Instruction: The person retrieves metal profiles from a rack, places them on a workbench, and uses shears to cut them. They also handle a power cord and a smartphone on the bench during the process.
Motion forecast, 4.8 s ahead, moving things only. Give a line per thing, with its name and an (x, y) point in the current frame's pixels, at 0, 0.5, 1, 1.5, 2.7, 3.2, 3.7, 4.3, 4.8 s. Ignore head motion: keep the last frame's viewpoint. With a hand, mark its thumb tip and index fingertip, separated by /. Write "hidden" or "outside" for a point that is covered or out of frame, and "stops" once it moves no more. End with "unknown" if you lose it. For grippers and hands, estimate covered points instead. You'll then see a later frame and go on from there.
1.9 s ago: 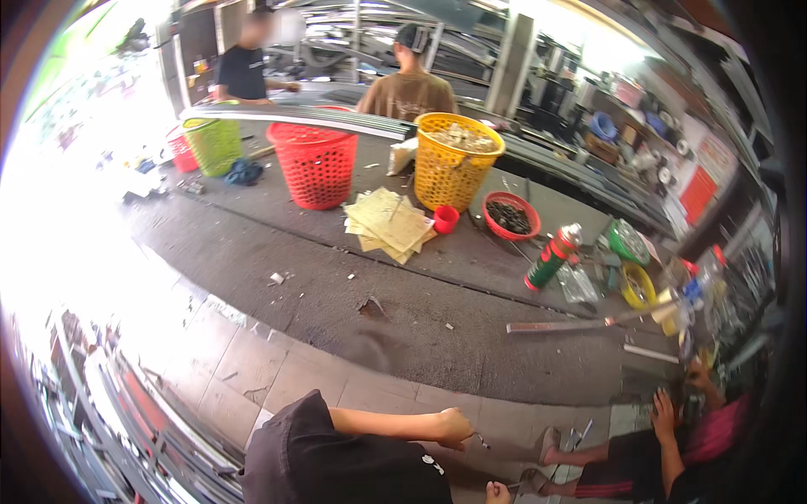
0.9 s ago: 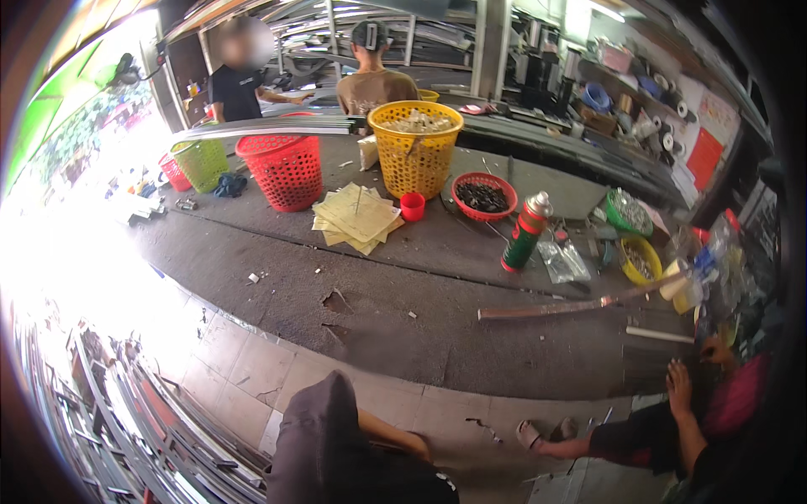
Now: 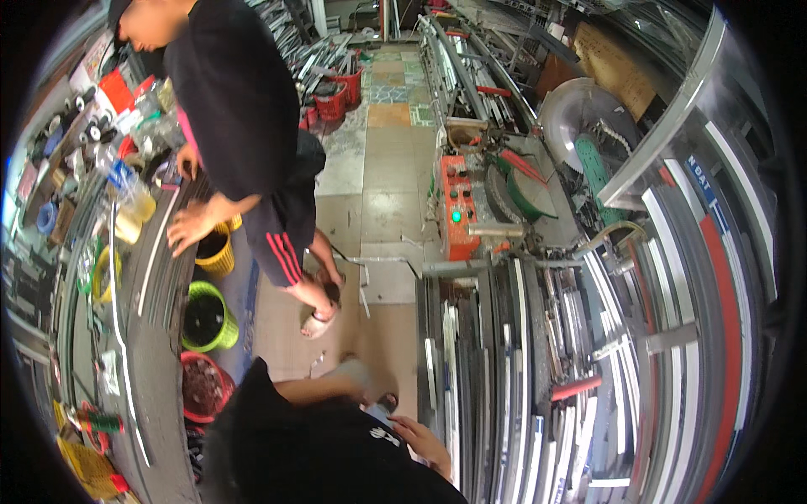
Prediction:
left hand: (374, 401)/(359, 391) (379, 264)/(373, 266) (372, 193)/(370, 202) (328, 150)/(331, 156) (362, 67)/(360, 70) (383, 44)/(382, 47) (372, 59)/(370, 62) (376, 58)/(375, 61) (381, 59)/(381, 62)
right hand: (395, 426)/(389, 419) (421, 252)/(406, 257) (423, 122)/(415, 132) (407, 47)/(402, 52) (476, 2)/(480, 3) (481, 1)/outside (489, 2)/outside stops

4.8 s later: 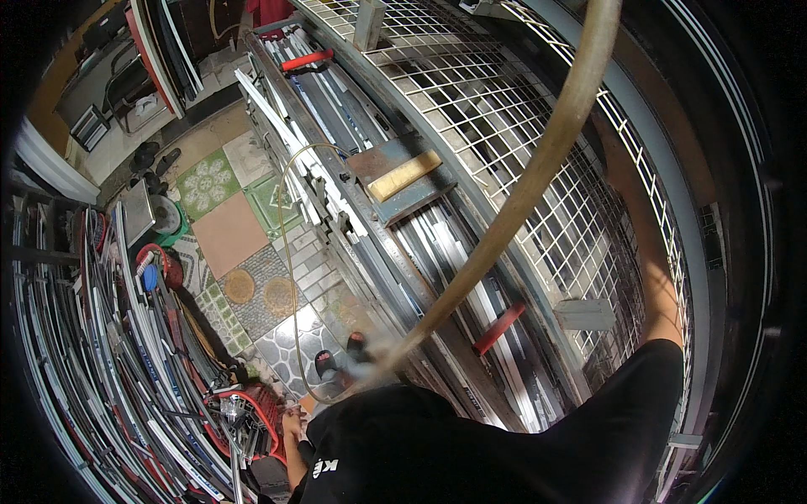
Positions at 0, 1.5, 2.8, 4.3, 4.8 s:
bundle of dark gray metal profiles: hidden (620, 173) (625, 205) outside outside
left hand: (296, 404)/(300, 405) (294, 394)/(298, 396) (296, 378)/(296, 378) outside outside
right hand: (598, 149)/(604, 121) (580, 149)/(580, 137) (610, 209)/(625, 197) outside outside

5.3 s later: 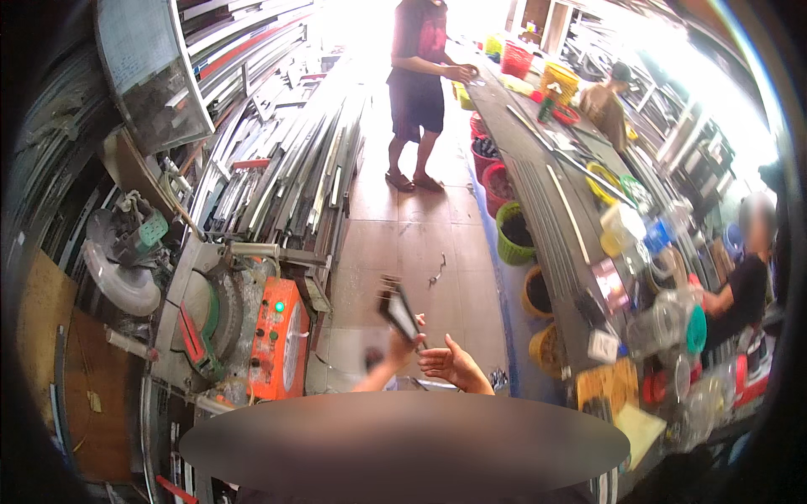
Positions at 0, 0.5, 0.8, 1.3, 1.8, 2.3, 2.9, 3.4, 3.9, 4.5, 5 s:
bundle of dark gray metal profiles: (401, 312) (416, 227) (396, 178) (390, 122) (415, 110) (415, 103) (411, 74) (422, 41) (431, 32) (435, 33) (438, 31)
left hand: (425, 333)/(421, 319) (410, 236)/(406, 223) (392, 202)/(381, 189) (361, 159)/(360, 167) (356, 134)/(360, 137) (396, 103)/(396, 110) (411, 77)/(410, 81) (422, 44)/(421, 45) (432, 33)/(432, 33) (437, 34)/(432, 36) unknown
right hand: (446, 337)/(420, 354) (420, 196)/(406, 204) (395, 166)/(390, 173) (392, 109)/(389, 112) (418, 100)/(415, 101) (417, 99)/(412, 102) (416, 64)/(413, 70) (428, 45)/(431, 42) (430, 39)/(435, 36) (437, 36)/(440, 35) (442, 37)/(447, 40)

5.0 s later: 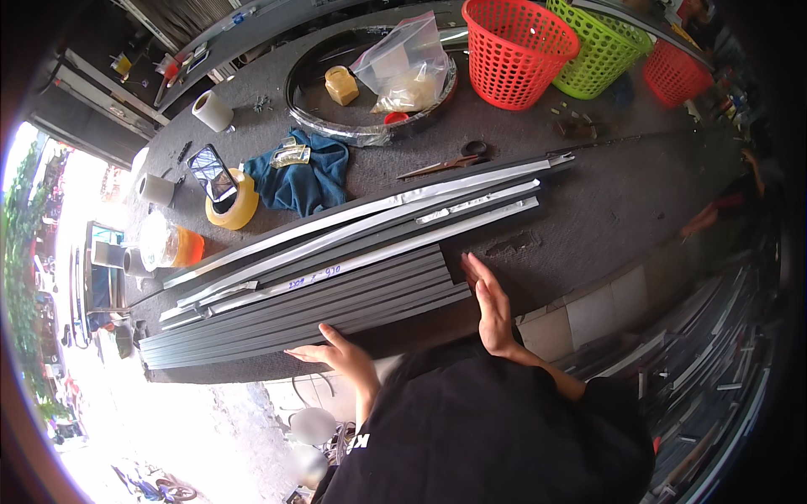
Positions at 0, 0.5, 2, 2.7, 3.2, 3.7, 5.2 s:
bundle of dark gray metal profiles: (309, 333) (305, 337) (266, 324) stops
right hand: (482, 283)/(476, 253) (442, 320)/(454, 274) unknown

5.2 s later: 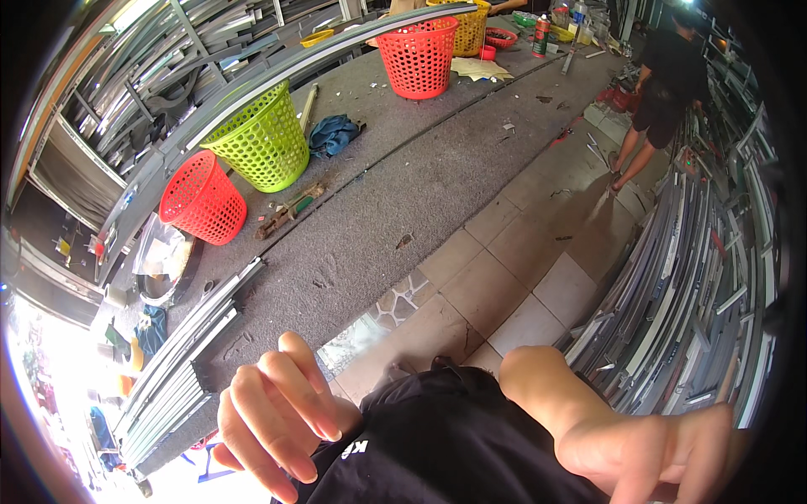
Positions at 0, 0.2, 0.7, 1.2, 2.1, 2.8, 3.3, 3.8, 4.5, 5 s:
bundle of dark gray metal profiles: (169, 422) (169, 422) (169, 422) (169, 422) (169, 422) (169, 422) (163, 435) (160, 446) (154, 457) (152, 450)
flat row of dark gray metal profiles: (160, 404) (160, 404) (160, 404) (160, 404) (160, 404) (160, 404) (155, 421) (151, 435) (144, 445) (137, 436)

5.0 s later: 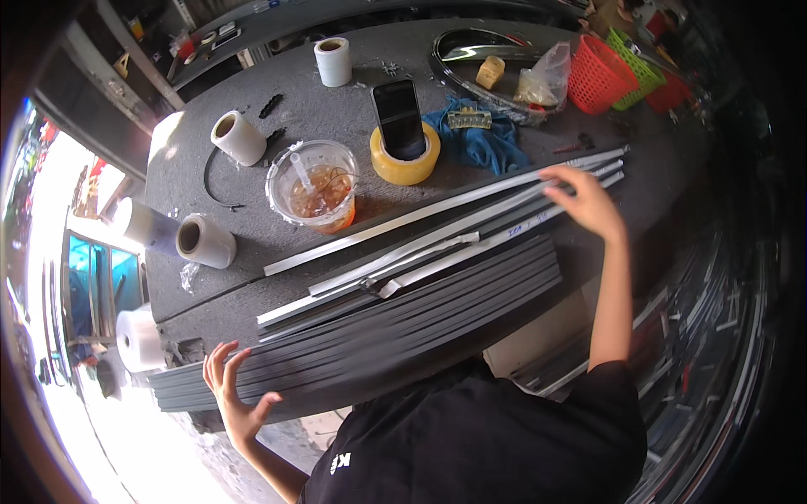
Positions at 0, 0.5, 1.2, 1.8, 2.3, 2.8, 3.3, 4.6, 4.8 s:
black-handled shears: (576, 145) (575, 140) (503, 290) (503, 290) (503, 290) (503, 290) (503, 290) hidden hidden
blue cloth rag: (482, 140) (482, 140) (482, 140) (482, 140) (482, 140) (482, 140) (472, 135) (466, 118) (466, 122)
small flat yellowish packet: (469, 120) (469, 120) (469, 120) (469, 120) (469, 120) (469, 120) (469, 120) (551, 107) hidden
left hand: (290, 393)/(249, 353) (432, 353)/(422, 335) (408, 326)/(408, 313) (413, 330)/(420, 318) (420, 329)/(417, 317) (419, 323)/(421, 309) (492, 154)/(483, 143) (542, 110)/(536, 100) (523, 91)/(515, 88)
right hand: (549, 196)/(543, 179) (582, 145)/(584, 133) (420, 156)/(424, 124) (414, 149)/(411, 123) (411, 150)/(408, 124) (418, 137)/(414, 118) (498, 114)/(496, 113) (515, 114)/(507, 111) (501, 125)/(493, 118)

